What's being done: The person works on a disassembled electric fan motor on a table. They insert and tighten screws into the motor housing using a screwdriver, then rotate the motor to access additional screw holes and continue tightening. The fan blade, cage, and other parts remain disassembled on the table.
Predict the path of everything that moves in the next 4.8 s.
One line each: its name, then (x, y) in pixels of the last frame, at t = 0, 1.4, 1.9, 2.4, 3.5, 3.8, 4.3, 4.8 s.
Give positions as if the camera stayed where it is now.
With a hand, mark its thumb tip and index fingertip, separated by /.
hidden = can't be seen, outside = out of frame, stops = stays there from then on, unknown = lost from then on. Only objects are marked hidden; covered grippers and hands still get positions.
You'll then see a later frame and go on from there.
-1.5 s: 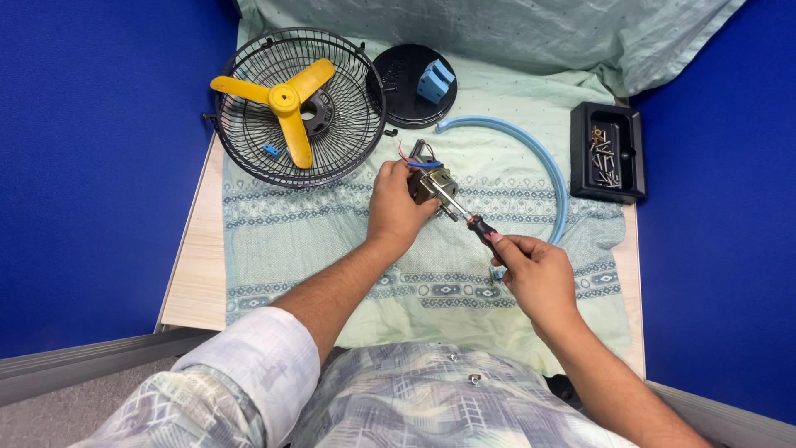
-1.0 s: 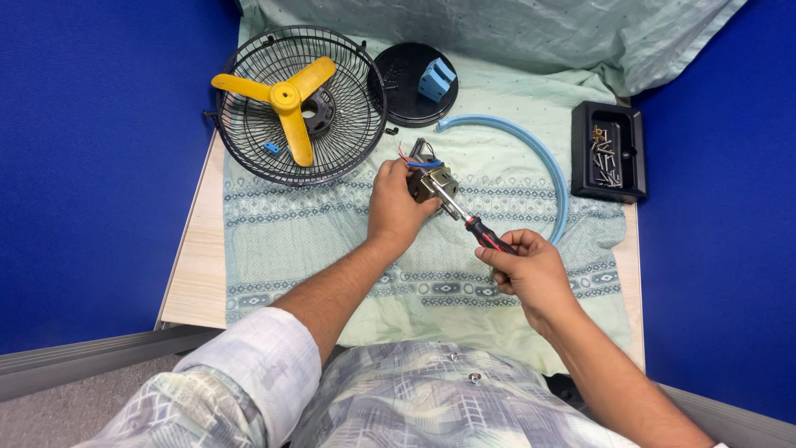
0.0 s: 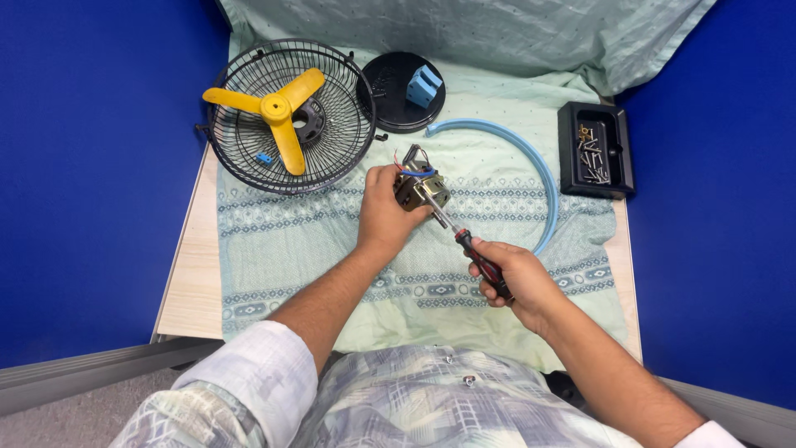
metal fan motor with wires: (420, 188) (400, 181) stops
red and black screwdriver: (461, 235) (444, 221) (445, 221) (444, 220) (442, 226) (446, 224) (446, 230) (448, 222)
left hand: (429, 211)/(402, 172) (415, 199)/(384, 167) stops
right hand: (478, 241)/(476, 260) (454, 258)/(456, 229) (465, 257)/(458, 221) (464, 256)/(457, 219) (459, 244)/(457, 240) (456, 251)/(469, 241) (469, 237)/(462, 251) (459, 240)/(462, 245)

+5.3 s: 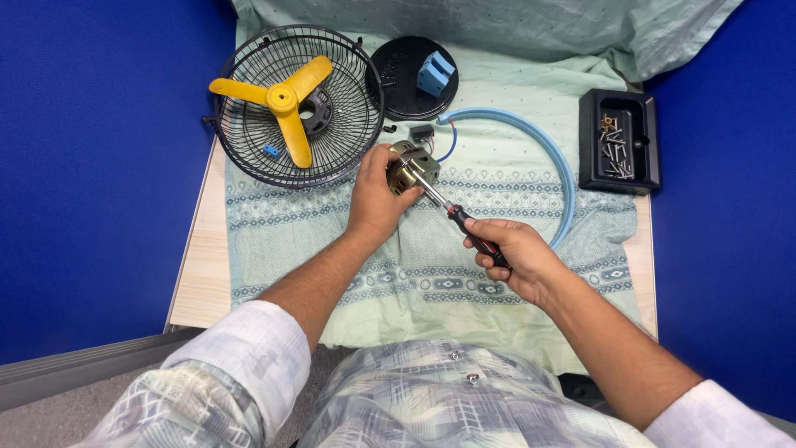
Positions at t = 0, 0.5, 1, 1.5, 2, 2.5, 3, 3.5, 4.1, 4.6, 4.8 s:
metal fan motor with wires: (412, 168) (411, 167) (412, 168) (413, 167) (415, 161) (409, 150) (413, 163) (416, 169) (378, 151) (364, 150) (381, 154)
red and black screwdriver: (454, 212) (456, 205) (455, 212) (458, 212) (459, 208) (515, 188) (486, 147) (524, 137) (495, 161) (487, 173) (487, 173)
left hand: (420, 192)/(397, 156) (418, 189)/(394, 155) (417, 192)/(396, 156) (418, 191)/(397, 154) (423, 193)/(389, 130) (424, 173)/(383, 120) (416, 156)/(385, 147) (409, 157)/(395, 167) (328, 130)/(386, 137) (330, 136)/(395, 147) (337, 137)/(392, 154)
right hand: (469, 223)/(469, 232) (466, 227)/(472, 225) (463, 229)/(464, 236) (458, 228)/(461, 228) (462, 222)/(465, 232) (491, 215)/(505, 209) (479, 151)/(482, 168) (528, 139)/(522, 142) (497, 189)/(503, 144) (407, 147)/(397, 143) (418, 141)/(400, 158)

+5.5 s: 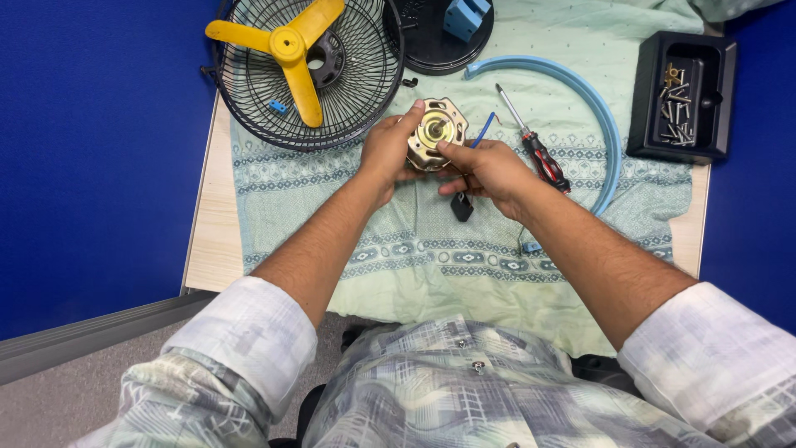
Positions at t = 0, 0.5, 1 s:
metal fan motor with wires: (434, 134) (448, 127) (458, 87)
left hand: (418, 103)/(424, 122) (403, 151)/(409, 118) (434, 126)/(438, 103)
right hand: (442, 143)/(440, 161) (443, 152)/(469, 126) (481, 95)/(474, 107)

